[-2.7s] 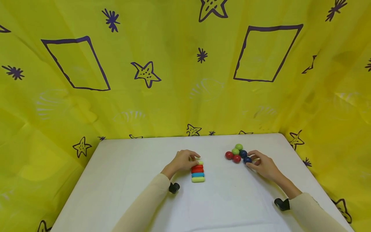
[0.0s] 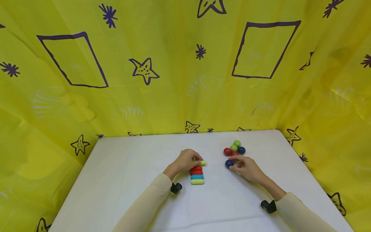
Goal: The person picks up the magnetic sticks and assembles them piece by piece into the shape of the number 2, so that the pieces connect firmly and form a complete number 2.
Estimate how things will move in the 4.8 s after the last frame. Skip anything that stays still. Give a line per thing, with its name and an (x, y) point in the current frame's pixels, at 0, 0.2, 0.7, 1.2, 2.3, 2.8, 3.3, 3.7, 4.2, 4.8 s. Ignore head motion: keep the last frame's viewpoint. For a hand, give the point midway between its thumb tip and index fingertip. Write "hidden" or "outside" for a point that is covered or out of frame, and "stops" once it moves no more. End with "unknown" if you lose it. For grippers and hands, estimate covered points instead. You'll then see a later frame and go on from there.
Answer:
yellow-green magnetic stick: (201, 163) (206, 164) (217, 165) (220, 165) (226, 167) (228, 167) stops
dark blue magnetic ball: (229, 164) (229, 164) (229, 164) (229, 164) (236, 165) stops
red magnetic ball: (227, 151) (227, 151) (227, 151) (227, 151) (227, 151) (228, 152) (228, 153) (227, 153) (222, 155) (214, 162)
left hand: (205, 163) (210, 164) (220, 165) (224, 165) (227, 154) (231, 151) (231, 153) (231, 154) (227, 156) (217, 163)
right hand: (232, 165) (232, 165) (232, 165) (232, 165) (239, 166) stops

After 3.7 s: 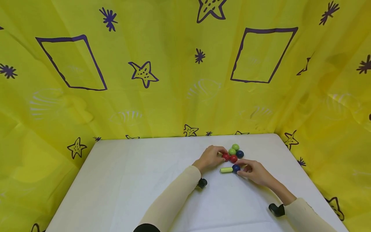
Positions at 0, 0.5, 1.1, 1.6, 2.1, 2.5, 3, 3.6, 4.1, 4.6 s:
yellow-green magnetic stick: (226, 170) (226, 170) (225, 168) (225, 168) (225, 168) (223, 168) (213, 165) (203, 159) (202, 154) (203, 152)
dark blue magnetic ball: (236, 168) (235, 168) (235, 168) (235, 168) (235, 168) (233, 168) (223, 166) (212, 158) (211, 153) (212, 151)
red magnetic ball: (225, 157) (221, 159) (212, 165) (213, 167) (216, 168) (213, 167) (204, 164) (194, 157) (193, 154) (194, 153)
left hand: (230, 157) (225, 159) (216, 166) (217, 168) (219, 169) (217, 168) (208, 164) (198, 158) (197, 155) (198, 154)
right hand: (239, 169) (238, 169) (238, 168) (238, 168) (238, 168) (236, 169) (226, 166) (216, 157) (214, 152) (214, 151)

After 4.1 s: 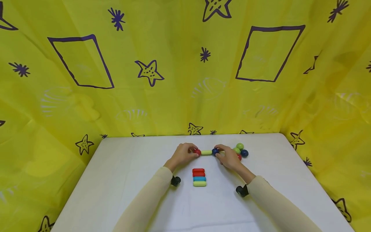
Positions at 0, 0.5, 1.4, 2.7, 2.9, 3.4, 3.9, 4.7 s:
red magnetic stick: (198, 170) (198, 170) (198, 170) (204, 167) (209, 163) (219, 159) stops
right hand: (218, 151) (219, 149) (205, 166) (205, 168) (210, 164) (221, 158) stops

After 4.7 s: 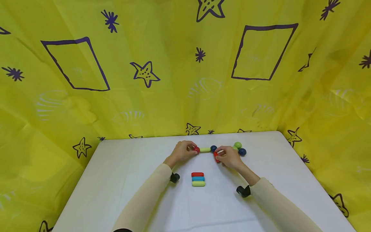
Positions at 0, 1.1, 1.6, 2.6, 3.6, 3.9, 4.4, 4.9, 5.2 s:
dark blue magnetic ball: (242, 151) (242, 151) (242, 151) (242, 152) (244, 152) (246, 157) (241, 166) (228, 168) (222, 167)
right hand: (218, 156) (223, 153) (240, 152) (245, 151) (247, 153) (248, 158) (244, 167) (232, 170) (225, 168)

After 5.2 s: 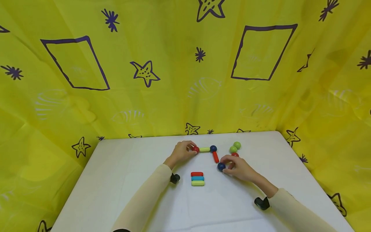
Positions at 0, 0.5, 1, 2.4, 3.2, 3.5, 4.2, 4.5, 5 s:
left hand: (200, 150) (203, 146) (216, 154) (221, 158) (221, 159) (221, 158) (207, 162) (202, 165) (202, 171)

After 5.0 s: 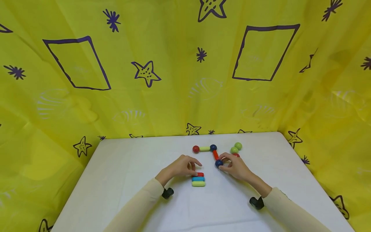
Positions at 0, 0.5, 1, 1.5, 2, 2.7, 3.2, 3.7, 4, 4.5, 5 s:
red magnetic stick: (216, 155) (216, 155) (216, 155) (216, 155) (216, 155) (216, 155) (216, 155) (220, 158) (222, 160) stops
dark blue magnetic ball: (219, 164) (219, 164) (219, 164) (218, 163) (218, 163) (219, 163) (220, 163) (223, 167) (225, 167) (226, 169) (227, 170)
red magnetic stick: (198, 175) (197, 172) (198, 171) (200, 167) (204, 164) (209, 164) (210, 165) (213, 169) (215, 170) stops
left hand: (203, 171) (202, 172) (202, 173) (205, 168) (209, 166) (214, 166) (215, 167) (219, 170) (220, 169) (228, 153) (239, 153)
right hand: (222, 165) (222, 165) (222, 165) (221, 165) (221, 164) (221, 164) (223, 165) (227, 168) (228, 169) (230, 170) (230, 171)

